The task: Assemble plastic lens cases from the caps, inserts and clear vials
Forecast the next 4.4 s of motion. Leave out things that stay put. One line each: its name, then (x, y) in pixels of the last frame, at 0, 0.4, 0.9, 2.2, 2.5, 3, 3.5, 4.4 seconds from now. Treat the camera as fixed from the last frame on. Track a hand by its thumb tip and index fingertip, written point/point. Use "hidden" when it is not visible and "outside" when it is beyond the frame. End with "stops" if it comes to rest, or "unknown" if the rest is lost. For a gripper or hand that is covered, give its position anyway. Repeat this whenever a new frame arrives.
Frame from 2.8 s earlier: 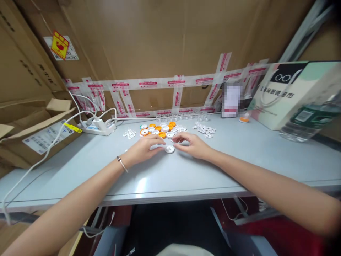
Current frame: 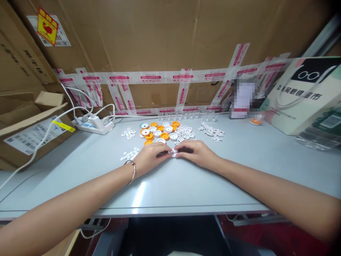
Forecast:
left hand: (171, 154)/(173, 153) (170, 152)/(173, 152) (170, 153)/(173, 153) (163, 147)/(168, 143) (130, 141)/(132, 143) (137, 148)/(138, 148) (139, 149)/(139, 149) (168, 151)/(170, 153)

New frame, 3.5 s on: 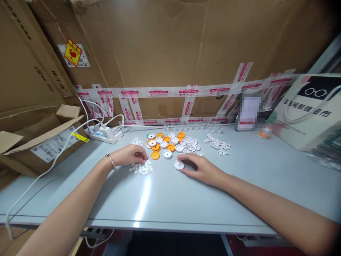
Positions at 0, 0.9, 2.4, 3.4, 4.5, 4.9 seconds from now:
left hand: (147, 162)/(147, 161) (174, 166)/(177, 167) (169, 170)/(176, 168) (131, 164)/(133, 163) (151, 155)/(154, 157) (179, 160)/(182, 160)
right hand: (183, 170)/(178, 161) (183, 171)/(178, 162) (182, 170)/(178, 164) (183, 171)/(176, 169) (188, 157)/(184, 155) (183, 163)/(180, 160)

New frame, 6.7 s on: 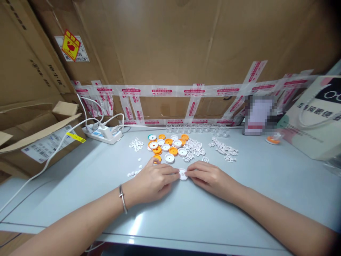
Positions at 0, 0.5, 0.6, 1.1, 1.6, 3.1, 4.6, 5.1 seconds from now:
orange round cap: (173, 151) (173, 151) (173, 151) (173, 151) (173, 151) (173, 151) (175, 150) (180, 153)
left hand: (171, 181)/(184, 179) (171, 181)/(184, 178) (171, 181)/(185, 178) (171, 181)/(185, 178) (170, 175)/(180, 172) (160, 158)/(158, 158) (178, 153)/(174, 154) (177, 150)/(174, 154)
right hand: (192, 177)/(185, 177) (192, 177)/(184, 177) (192, 176)/(184, 177) (194, 178)/(185, 178) (195, 173)/(186, 174) (206, 157)/(201, 159) (207, 158)/(202, 161) (198, 158)/(193, 157)

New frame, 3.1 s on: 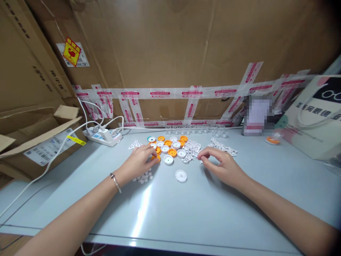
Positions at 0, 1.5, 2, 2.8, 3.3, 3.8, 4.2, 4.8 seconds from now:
orange round cap: (173, 153) (174, 152) (177, 155) (180, 164) (181, 169) (181, 169) (182, 172) (182, 174)
left hand: (158, 159)/(157, 160) (177, 155)/(173, 155) (175, 151)/(172, 156) (180, 164)/(178, 164) (180, 168)/(179, 167) (179, 168)/(179, 169) (179, 169)/(179, 170) (177, 172)/(181, 179)
right hand: (204, 158)/(199, 160) (204, 159)/(200, 162) (196, 159)/(191, 159) (185, 162)/(183, 163) (184, 166)/(186, 169) (186, 185)/(187, 163) (183, 179)/(187, 164) (182, 180)/(187, 166)

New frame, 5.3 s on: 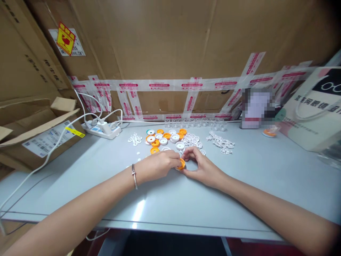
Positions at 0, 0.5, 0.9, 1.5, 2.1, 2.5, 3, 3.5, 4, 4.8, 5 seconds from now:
white lens holder stem: hidden hidden hidden (226, 151) (228, 151) (227, 148) (187, 152) (187, 150) (174, 138) (186, 152) (183, 148)
white perforated basket insert: (203, 152) (203, 152) (203, 152) (203, 152) (203, 152) (203, 152) (203, 152) (203, 152) (203, 152) (188, 145) (185, 145)
left hand: (173, 163)/(180, 170) (172, 165)/(180, 172) (176, 168)/(181, 173) (182, 173)/(183, 168) (179, 175)/(186, 163) (184, 175)/(186, 159) (188, 158)/(187, 152) (187, 157)/(191, 150) (175, 142)/(177, 143) (184, 159)/(191, 150) (181, 155)/(187, 145)
right hand: (182, 170)/(184, 156) (183, 171)/(183, 159) (182, 174)/(181, 161) (233, 151)/(237, 146) (230, 150)/(233, 153) (224, 149)/(226, 150) (185, 150)/(186, 150) (187, 149)/(189, 151) (204, 146)/(207, 147) (183, 141)/(194, 144) (182, 138)/(189, 141)

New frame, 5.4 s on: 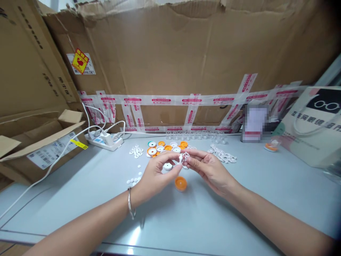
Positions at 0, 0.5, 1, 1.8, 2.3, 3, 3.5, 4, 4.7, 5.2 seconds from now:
white lens holder stem: (181, 159) (182, 160) (185, 161) (183, 164) (191, 153) (191, 155) (182, 162) (180, 162) (180, 165) (177, 168)
white perforated basket insert: (186, 160) (185, 160) (186, 162) (185, 164) (192, 153) (192, 156) (184, 163) (181, 164) (180, 166) (178, 168)
white perforated basket insert: hidden hidden hidden hidden hidden (183, 162) (169, 153) (176, 160) (178, 165) (176, 167)
left hand: (181, 165)/(186, 158) (180, 167)/(186, 157) (179, 169)/(187, 163) (183, 172)/(186, 170) (181, 165)/(184, 159) (185, 165)/(184, 167) (170, 155)/(168, 151) (176, 165)/(180, 157) (175, 168)/(183, 162) (176, 173)/(178, 165)
right hand: (187, 158)/(182, 151) (186, 163)/(184, 155) (186, 163)/(185, 155) (184, 163)/(186, 163) (193, 151)/(191, 150) (195, 151)/(192, 151) (187, 159)/(182, 157) (182, 163)/(178, 157) (183, 163)/(178, 159) (182, 170)/(173, 159)

